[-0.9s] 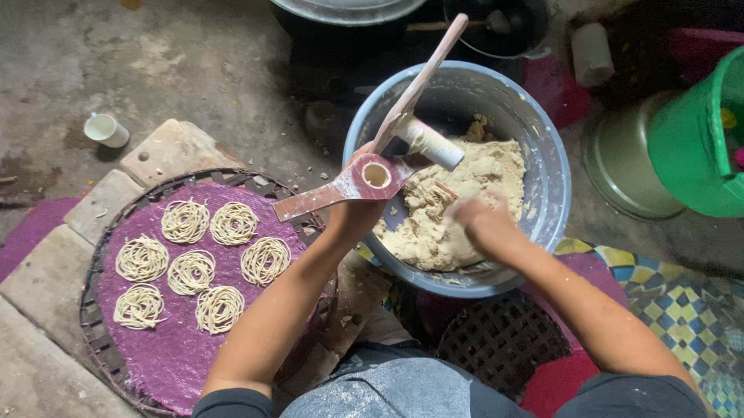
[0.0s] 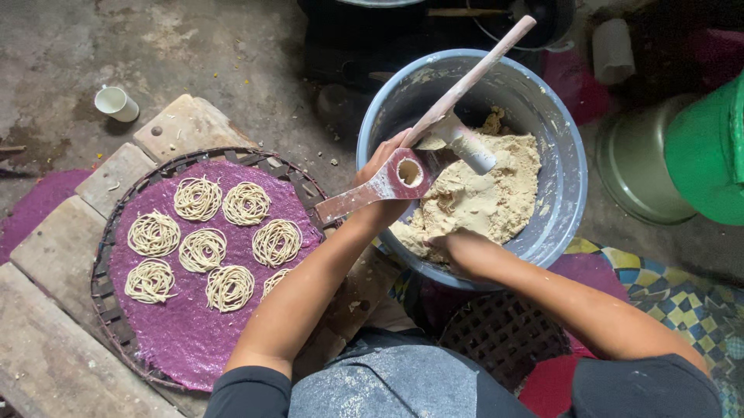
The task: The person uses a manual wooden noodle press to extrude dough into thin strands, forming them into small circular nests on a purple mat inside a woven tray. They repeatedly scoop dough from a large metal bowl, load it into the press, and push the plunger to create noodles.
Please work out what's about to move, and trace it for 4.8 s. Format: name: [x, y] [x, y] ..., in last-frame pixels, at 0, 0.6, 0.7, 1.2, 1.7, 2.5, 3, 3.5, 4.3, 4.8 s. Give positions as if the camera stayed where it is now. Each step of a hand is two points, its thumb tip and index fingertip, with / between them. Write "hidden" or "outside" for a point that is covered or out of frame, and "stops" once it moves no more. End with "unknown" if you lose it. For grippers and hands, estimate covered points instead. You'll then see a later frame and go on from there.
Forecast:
wooden noodle press: [408, 170] [409, 195] [415, 187] [398, 165] [395, 164] [390, 165] [383, 140] [394, 138] [347, 195] [218, 370]
wooden spatula: [479, 194] [496, 201] [491, 186] [495, 181] [508, 175] [498, 164] [489, 145] [463, 163] [361, 254] [361, 254]
lump of pale dough: hidden [448, 200] [441, 188] [429, 174] [429, 171] [414, 168] [394, 139] [402, 141] [365, 184] hidden
left hand: [422, 169]/[416, 136] [432, 214]/[430, 170] [436, 210]/[434, 171] [420, 194]/[411, 176] [420, 192]/[416, 156] [417, 178]/[413, 130] [408, 151]/[400, 114] [402, 140]/[383, 84] [341, 289]/[342, 265] [272, 355]/[255, 319]
right hand: [451, 252]/[433, 243] [508, 208]/[498, 199] [487, 197]/[490, 184] [510, 196]/[512, 183] [475, 178]/[471, 182] [515, 179]/[507, 166] [507, 170]/[506, 164] [466, 184]/[455, 186] [385, 168]/[366, 82] [247, 398]/[188, 411]

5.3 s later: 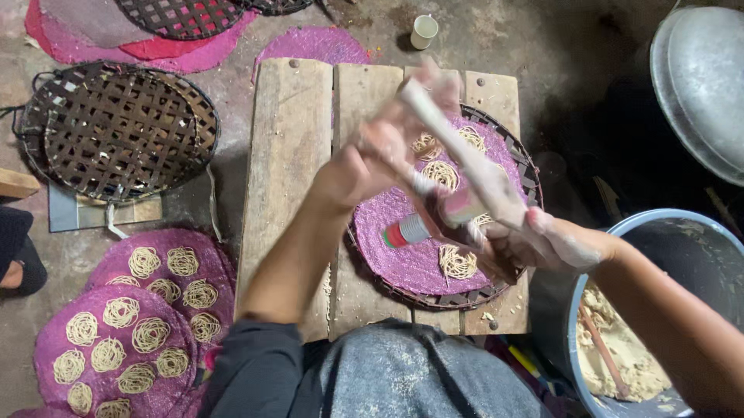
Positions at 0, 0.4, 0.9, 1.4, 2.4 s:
wooden noodle press: [465, 203] [435, 183] [430, 175] [433, 170] [464, 242]
left hand: [428, 184]/[475, 158] [329, 98]/[353, 109] [329, 94]/[353, 105] [330, 94]/[356, 101] [357, 154]/[392, 175]
right hand: [539, 209]/[496, 263] [475, 191]/[453, 223] [466, 187]/[468, 222] [464, 181]/[466, 213] [506, 246]/[490, 288]

